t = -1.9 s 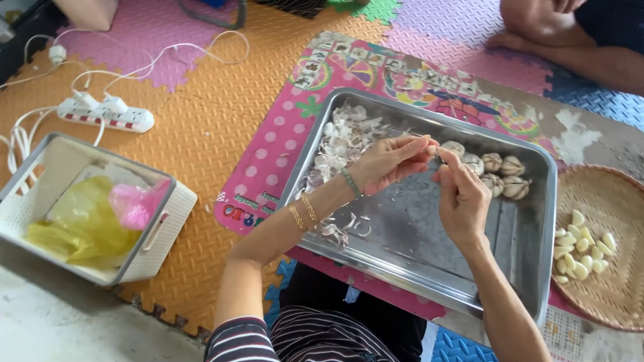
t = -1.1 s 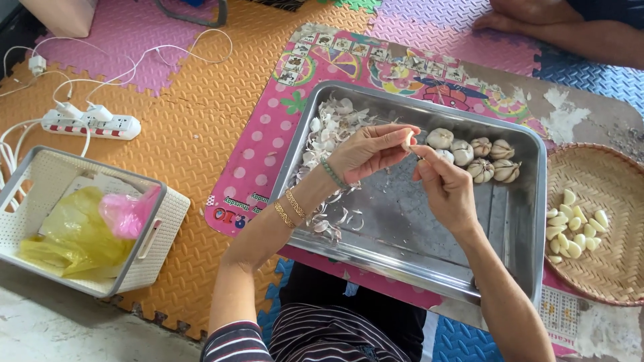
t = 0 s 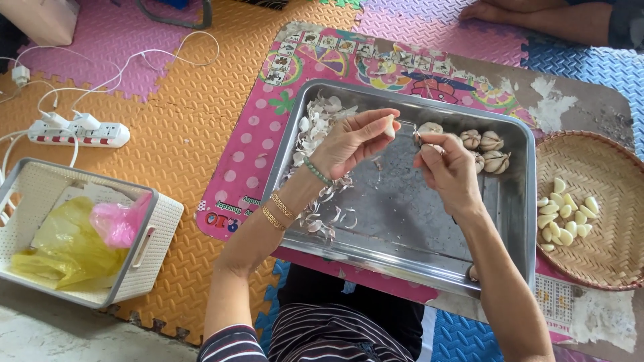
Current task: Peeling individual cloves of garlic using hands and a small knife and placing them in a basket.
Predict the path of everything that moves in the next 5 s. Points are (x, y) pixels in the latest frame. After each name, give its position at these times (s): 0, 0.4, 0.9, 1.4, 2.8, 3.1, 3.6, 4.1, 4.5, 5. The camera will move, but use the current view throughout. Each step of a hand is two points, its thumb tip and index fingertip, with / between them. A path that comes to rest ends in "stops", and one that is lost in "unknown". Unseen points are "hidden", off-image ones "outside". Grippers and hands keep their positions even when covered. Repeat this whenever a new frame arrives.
garlic clove: (389, 128) (396, 130) (396, 129) (398, 128) stops
small black-handled knife: (421, 146) (410, 150) (408, 150) (410, 151) hidden hidden hidden hidden (413, 150) (419, 147)
left hand: (384, 118)/(393, 111) (391, 123)/(399, 110) (390, 123)/(397, 111) (393, 122)/(399, 110) (398, 118)/(408, 111) stops
right hand: (426, 147)/(423, 133) (413, 156)/(407, 133) (413, 157)/(406, 134) (411, 156)/(405, 132) (416, 153)/(406, 131) (424, 149)/(414, 128) (415, 154)/(405, 133) stops

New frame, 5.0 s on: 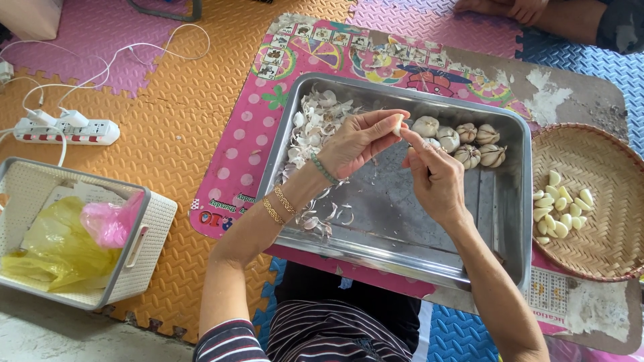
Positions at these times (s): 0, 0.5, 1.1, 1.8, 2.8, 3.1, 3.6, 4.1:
left hand: (392, 116)/(401, 109) (392, 117)/(402, 107) (399, 127)/(404, 117) (393, 122)/(397, 112) (399, 126)/(402, 115) (398, 124)/(404, 115) (391, 122)/(399, 113) (390, 119)/(393, 111)
right hand: (413, 151)/(401, 128) (424, 146)/(417, 121) (425, 145)/(415, 122) (414, 150)/(406, 127) (418, 148)/(409, 127) (423, 143)/(415, 124) (422, 145)/(415, 126) (424, 148)/(421, 120)

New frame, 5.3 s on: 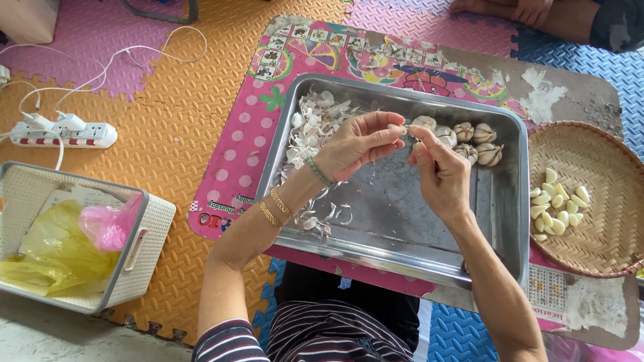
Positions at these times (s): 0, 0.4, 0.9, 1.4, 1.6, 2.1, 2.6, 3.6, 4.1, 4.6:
small black-handled knife: (416, 141) (417, 138) hidden hidden hidden (413, 143) (408, 144) (415, 143) (424, 182) (431, 179)
left hand: (394, 130)/(399, 120) (396, 138)/(402, 117) (397, 140)/(407, 122) (386, 130)/(402, 115) (379, 118)/(390, 106) (381, 114)/(388, 104) (386, 121)/(394, 112) (387, 123)/(397, 114) (393, 126)/(402, 108) (398, 133)/(403, 112)
right hand: (418, 146)/(410, 127) (422, 145)/(412, 125) (435, 139)/(430, 118) (447, 134)/(442, 113) (402, 171)/(394, 174) (416, 148)/(408, 130) (410, 149)/(400, 126) (419, 148)/(410, 130) (418, 149)/(410, 132) (429, 139)/(423, 121)

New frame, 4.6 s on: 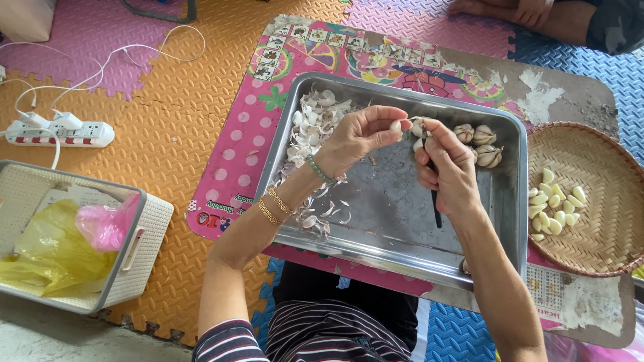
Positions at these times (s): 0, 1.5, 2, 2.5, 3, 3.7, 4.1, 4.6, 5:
small black-handled knife: (432, 178) (410, 146) (422, 174) (424, 173) (407, 150) (408, 148) (410, 145) (423, 180) (412, 143)
right hand: (430, 138)/(424, 120) (414, 152)/(407, 126) (417, 146)/(410, 128) (416, 147)/(412, 124) (411, 154)/(406, 125) (411, 152)/(404, 128) (413, 147)/(406, 124) stops

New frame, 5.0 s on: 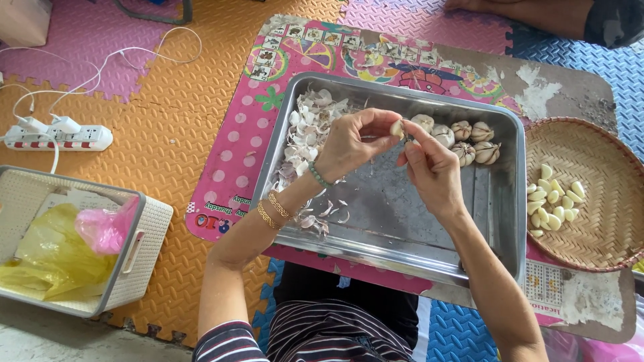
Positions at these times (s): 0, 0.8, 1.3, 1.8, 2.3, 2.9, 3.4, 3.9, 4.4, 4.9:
garlic clove: (397, 130) (396, 132) (394, 131) (395, 131) (398, 143) (392, 122) stops
small black-handled knife: (409, 143) (419, 179) (423, 178) (426, 177) (430, 176) (420, 179) (419, 180) (420, 179) (418, 138) (416, 140)
left hand: (399, 141)/(398, 118) (392, 139)/(393, 119) (389, 134)/(392, 117) (390, 133)/(393, 118) (391, 145)/(397, 131) (385, 127)/(389, 108) (385, 128)/(389, 108) (385, 128)/(390, 110) (383, 130)/(393, 118) (382, 126)/(388, 112)
right hand: (411, 145)/(406, 122) (411, 143)/(406, 124) (418, 144)/(409, 122) (421, 142)/(415, 121) (428, 137)/(424, 116) (412, 150)/(404, 125) (410, 151)/(403, 127) (413, 149)/(405, 128) (425, 140)/(419, 122) (421, 146)/(413, 123)

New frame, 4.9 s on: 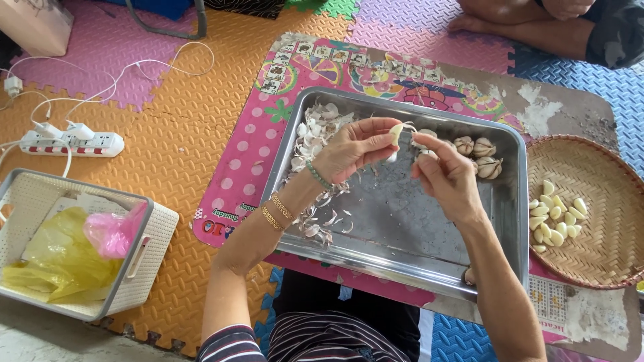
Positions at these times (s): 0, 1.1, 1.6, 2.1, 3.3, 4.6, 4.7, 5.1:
small black-handled knife: (420, 150) (429, 188) (427, 188) (413, 154) stops
right hand: (425, 156)/(418, 133) (423, 157)/(416, 135) (415, 163)/(406, 140) (414, 160)/(407, 137) (416, 160)/(406, 137) (415, 160)/(408, 134) stops

